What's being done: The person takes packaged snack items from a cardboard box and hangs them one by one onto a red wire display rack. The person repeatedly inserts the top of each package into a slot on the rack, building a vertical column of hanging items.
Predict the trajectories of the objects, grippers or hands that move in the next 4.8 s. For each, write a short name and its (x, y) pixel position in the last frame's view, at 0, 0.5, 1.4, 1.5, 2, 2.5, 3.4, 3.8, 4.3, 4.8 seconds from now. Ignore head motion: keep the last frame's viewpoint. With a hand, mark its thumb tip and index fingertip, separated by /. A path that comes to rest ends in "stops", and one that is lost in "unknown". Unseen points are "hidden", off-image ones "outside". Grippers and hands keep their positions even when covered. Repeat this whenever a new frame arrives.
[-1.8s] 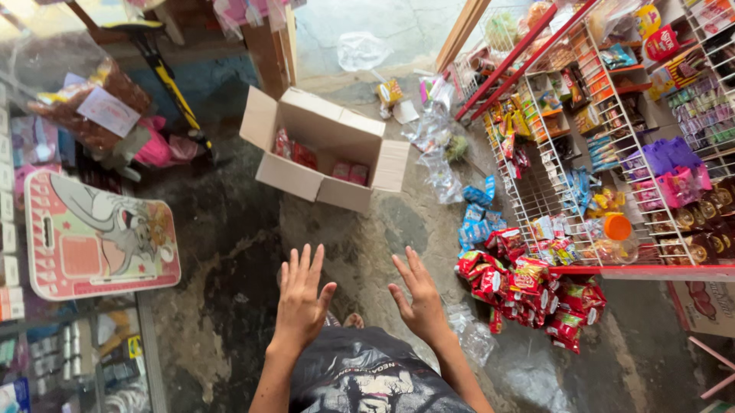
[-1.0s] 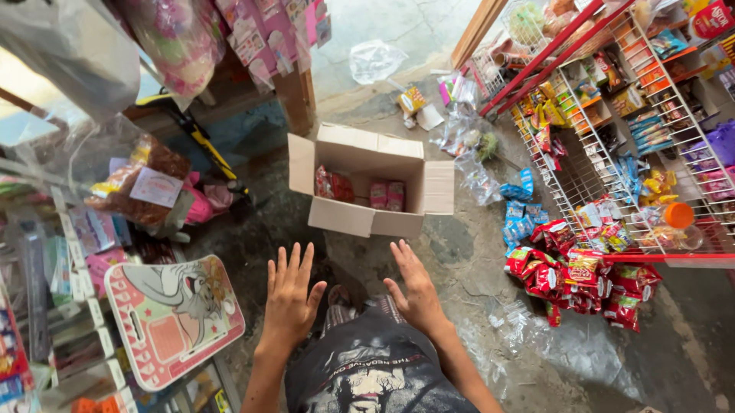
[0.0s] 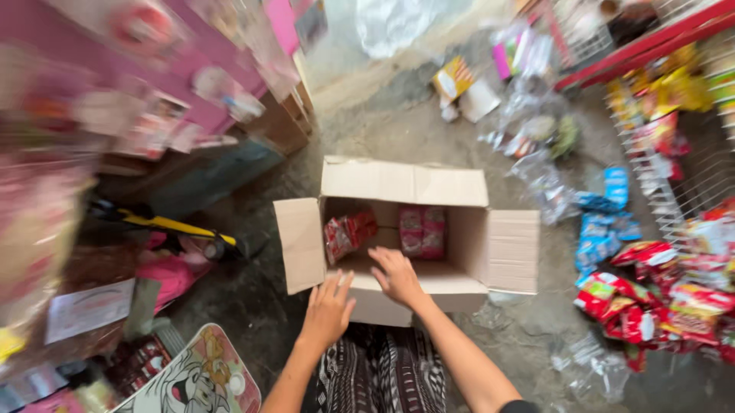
clear plastic snack bag with red print: (340, 235) (333, 224) (395, 239) (408, 245) (423, 323) (481, 351) outside outside outside outside
left hand: (353, 302)/(349, 273) (328, 236)/(330, 217) (378, 273)/(375, 270) (389, 286)/(386, 282) (358, 372)/(355, 371) (397, 332)/(406, 289) outside outside outside (510, 400)/(591, 395)
right hand: (374, 272)/(371, 252) (327, 237)/(325, 227) (403, 254)/(382, 249) (420, 257)/(397, 247) (483, 296)/(470, 275) (570, 359)/(575, 341) outside outside outside outside

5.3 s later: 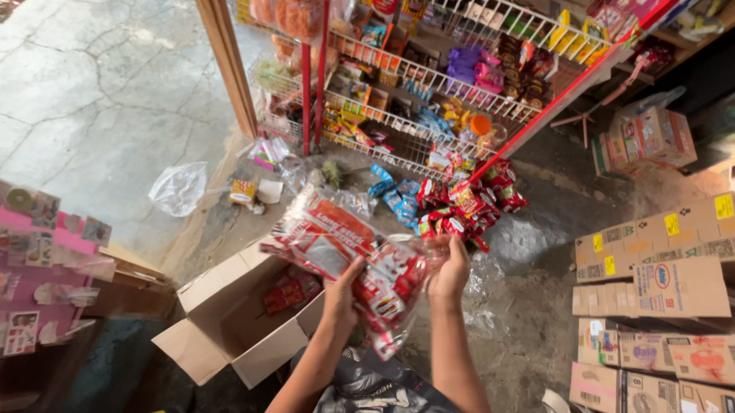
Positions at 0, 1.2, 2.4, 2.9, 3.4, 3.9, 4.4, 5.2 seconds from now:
clear plastic snack bag with red print: (354, 264) (441, 279) (387, 115) (404, 87) (430, 74) (438, 72) (442, 50) (422, 71)
bunch of red and white snack packets: hidden hidden (414, 89) (449, 52) (480, 47) (462, 64) (446, 56) (426, 89)
left hand: (362, 260)/(352, 248) (459, 291)/(455, 275) (411, 111)/(404, 101) (425, 93)/(416, 83) (454, 81)/(449, 77) (449, 40)/(441, 57) (469, 4)/(461, 13) (448, 9)/(448, 9)
right hand: (459, 234)/(446, 236) (497, 227)/(500, 232) (427, 85)/(414, 85) (455, 49)/(453, 38) (481, 36)/(481, 31) (465, 63)/(463, 70) (457, 57)/(442, 57) (440, 70)/(430, 74)

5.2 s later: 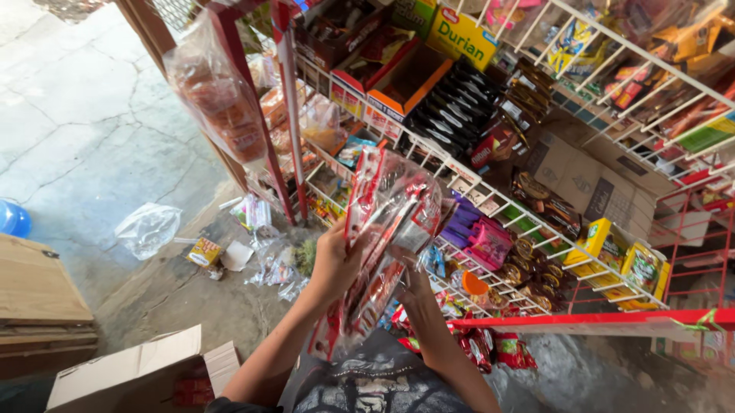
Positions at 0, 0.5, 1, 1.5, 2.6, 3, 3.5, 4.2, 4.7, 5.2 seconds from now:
clear plastic snack bag with red print: (379, 241) (371, 274) (270, 225) (200, 273) (244, 200) stops
bunch of red and white snack packets: (377, 264) (370, 288) (453, 305) (480, 372) (634, 250) (606, 228) (646, 254) (629, 301) stops
left hand: (369, 231)/(374, 227) (371, 252)/(373, 243) (300, 235)/(307, 234) (197, 250)/(199, 257) (307, 300)/(310, 301) (363, 345)/(364, 340) (483, 337)/(489, 332) (585, 383)/(592, 382) (549, 372)/(542, 352) (514, 394)/(513, 371)
right hand: (401, 250)/(393, 244) (394, 266)/(384, 259) (468, 293)/(460, 285) (488, 358)/(487, 345) (630, 242)/(625, 240) (637, 212)/(639, 224) (690, 262)/(688, 259) outside outside outside

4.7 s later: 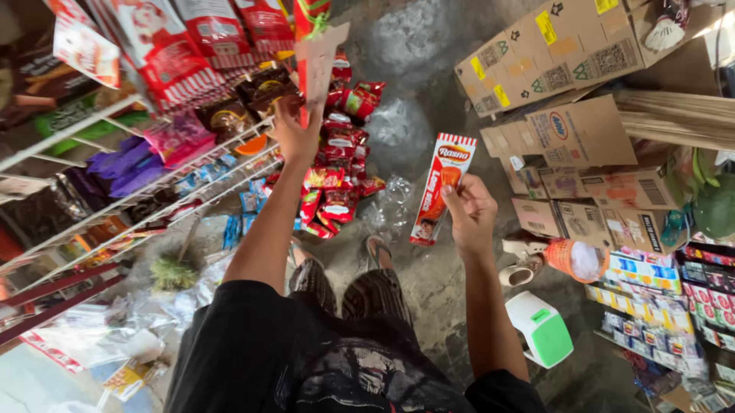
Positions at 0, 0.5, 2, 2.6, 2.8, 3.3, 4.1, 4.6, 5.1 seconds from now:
long red and white snack packet: (443, 189) (434, 206) (393, 257) (392, 267) (399, 270) (415, 267) (426, 268) (439, 263) (439, 264)
left hand: (316, 110)/(298, 103) (331, 151)/(312, 141) (381, 245)/(383, 239) (380, 250)/(379, 243) (384, 252)/(383, 246) (406, 258)/(402, 251) (427, 265)/(418, 254) (406, 231)/(401, 228) (393, 230)/(390, 230)
right hand: (447, 190)/(446, 183) (437, 202)/(438, 199) (394, 248)/(391, 251) (392, 253)/(391, 256) (397, 256)/(398, 258) (414, 253)/(412, 258) (426, 256)/(426, 259) (456, 279)/(453, 278) (475, 286)/(475, 285)

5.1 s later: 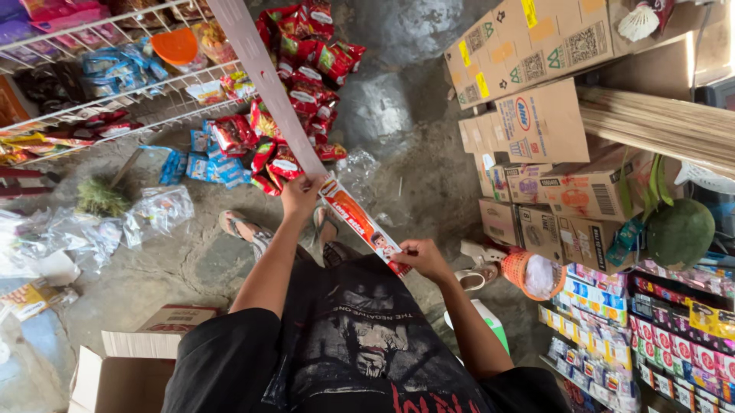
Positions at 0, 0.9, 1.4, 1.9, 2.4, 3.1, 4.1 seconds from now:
long red and white snack packet: (363, 226) (269, 221) (261, 215) (261, 231) (300, 230) (305, 239) hidden
long red and white snack packet: hidden hidden outside outside (334, 221) (328, 235) (316, 237)
left hand: (321, 179)/(319, 180) (271, 200)/(276, 192) (261, 211)/(259, 207) (265, 209)/(263, 200) (299, 210)/(290, 199) (307, 214)/(307, 194) (308, 204)/(300, 188)
right hand: (395, 257)/(396, 256) outside outside (128, 12)/outside (329, 185)/(324, 187) (315, 200)/(313, 206) (317, 227)/(324, 232)

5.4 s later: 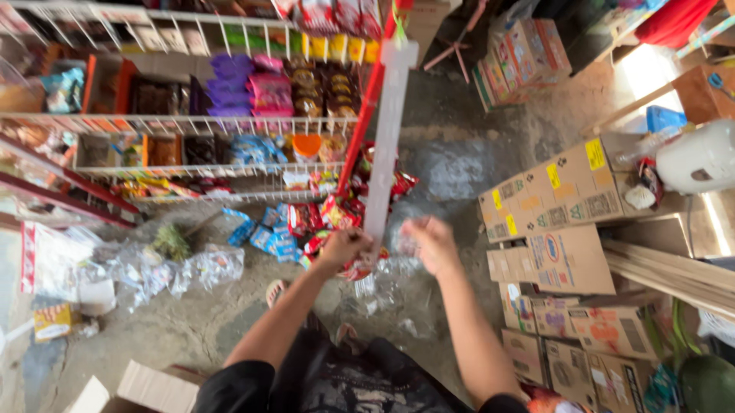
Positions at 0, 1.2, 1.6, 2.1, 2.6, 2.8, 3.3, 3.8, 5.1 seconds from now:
long red and white snack packet: hidden hidden (374, 290) (378, 289) (384, 300) (384, 300) (380, 302) hidden hidden
long red and white snack packet: hidden (361, 78) (448, 263) (411, 310) (414, 316) (416, 317) (404, 317) (377, 289) hidden
left hand: (368, 242)/(369, 242) (363, 243)/(359, 245) (378, 240)/(376, 245) (385, 230)/(384, 235) (398, 234)/(393, 236) (397, 234)/(391, 236) (394, 236)/(389, 239) (387, 232)/(384, 229) (363, 222)/(357, 219)
right hand: (410, 225)/(411, 225) (362, 127)/(353, 112) (451, 271)/(451, 253) (407, 283)/(400, 283) (408, 286)/(401, 288) (410, 287)/(403, 287) (397, 286)/(392, 292) (376, 301)/(378, 303) outside

